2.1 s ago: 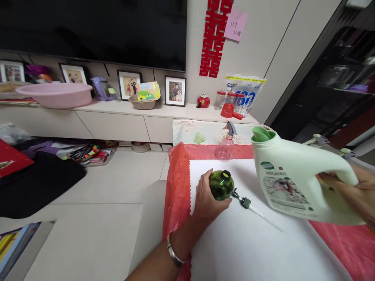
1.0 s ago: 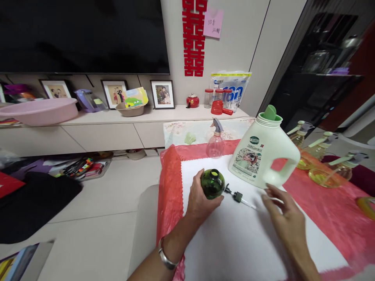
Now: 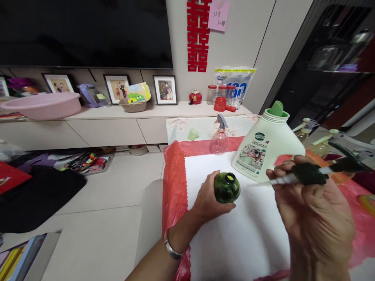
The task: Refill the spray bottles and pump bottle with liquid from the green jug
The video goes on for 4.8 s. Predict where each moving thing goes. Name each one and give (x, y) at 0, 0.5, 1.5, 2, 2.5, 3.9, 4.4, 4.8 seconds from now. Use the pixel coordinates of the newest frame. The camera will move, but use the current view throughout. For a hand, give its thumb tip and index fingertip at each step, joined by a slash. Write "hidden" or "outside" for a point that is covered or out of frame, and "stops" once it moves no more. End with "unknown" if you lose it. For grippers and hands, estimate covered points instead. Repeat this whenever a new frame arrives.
round dark green bottle: (227, 187) (227, 188) (226, 192) (227, 194) (228, 194) (230, 194) stops
dark green pump head with tube: (311, 173) (243, 165) (232, 176) (232, 175) (234, 173) (232, 174) (234, 176) (235, 177)
left hand: (233, 207)/(219, 172) (233, 208)/(220, 172) (227, 191)/(226, 171) (225, 186)/(230, 174) (230, 182)/(232, 173) (232, 184)/(228, 176) (232, 185)/(235, 178) (234, 187)/(236, 178)
right hand: (305, 179)/(297, 160) (241, 173)/(240, 162) (232, 182)/(230, 171) (232, 183)/(231, 172) (234, 184)/(231, 172) (236, 186)/(231, 175) stops

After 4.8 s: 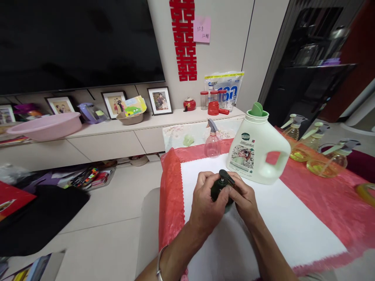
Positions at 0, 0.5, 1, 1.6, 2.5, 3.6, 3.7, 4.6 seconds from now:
left hand: (224, 187)/(225, 178) (224, 188)/(219, 172) (230, 193)/(226, 179) (231, 192)/(225, 176) (227, 189)/(218, 167) (225, 190)/(219, 167) (224, 189)/(219, 167) (207, 177)/(214, 177)
right hand: (227, 187)/(222, 178) (222, 192)/(221, 179) (218, 199)/(214, 177) (219, 198)/(215, 179) (218, 198)/(217, 183) (219, 198)/(215, 181) (219, 198)/(215, 181) (215, 207)/(221, 177)

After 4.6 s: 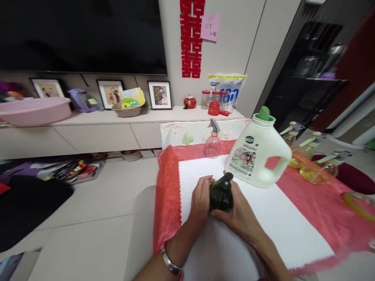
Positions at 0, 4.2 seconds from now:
round dark green bottle: (221, 197) (323, 190)
pink spray bottle with grey trigger: (213, 143) (215, 173)
left hand: (206, 178)/(213, 178) (220, 187)/(210, 168)

